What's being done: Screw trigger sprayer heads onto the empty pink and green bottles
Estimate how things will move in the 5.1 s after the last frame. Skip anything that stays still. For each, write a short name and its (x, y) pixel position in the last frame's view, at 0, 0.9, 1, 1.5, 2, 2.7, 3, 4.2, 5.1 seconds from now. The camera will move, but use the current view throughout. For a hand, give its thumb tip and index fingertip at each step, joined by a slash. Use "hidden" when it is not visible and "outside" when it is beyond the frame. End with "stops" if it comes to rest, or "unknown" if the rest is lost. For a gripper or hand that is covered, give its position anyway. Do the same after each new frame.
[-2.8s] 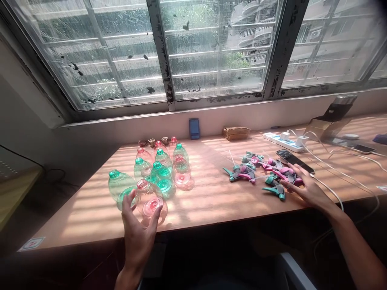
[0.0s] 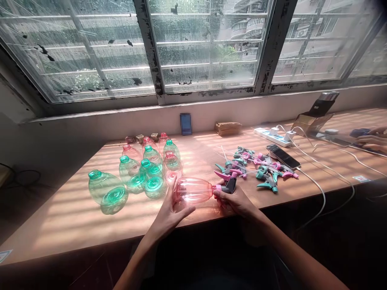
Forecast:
right hand: (214, 192)/(216, 188) (215, 191)/(216, 195) (215, 192)/(215, 194) (214, 193)/(215, 191) (214, 193)/(215, 198) (214, 191)/(216, 195) (215, 191)/(217, 195) (216, 188)/(218, 190) (214, 194)/(214, 190)

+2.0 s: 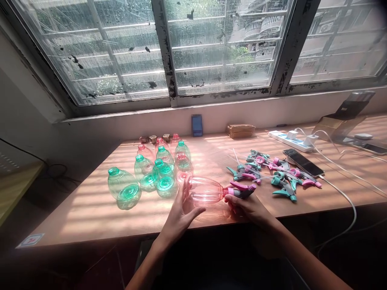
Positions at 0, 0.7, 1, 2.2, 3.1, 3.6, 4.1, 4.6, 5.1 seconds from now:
right hand: (226, 196)/(227, 201) (226, 194)/(228, 198) (227, 194)/(229, 198) (229, 191)/(230, 193) (226, 196)/(225, 193) (226, 196)/(227, 198) (227, 195)/(228, 197) (227, 193)/(228, 193) (228, 193)/(230, 191)

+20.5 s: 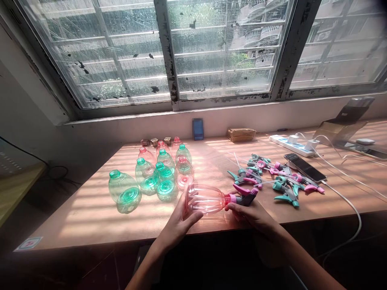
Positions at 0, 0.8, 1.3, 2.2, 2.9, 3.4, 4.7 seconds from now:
left hand: (200, 212)/(189, 183) (205, 219)/(187, 181) (207, 220)/(189, 181) (204, 220)/(189, 185) (205, 222)/(189, 182) (204, 220)/(188, 183) (203, 218)/(188, 184)

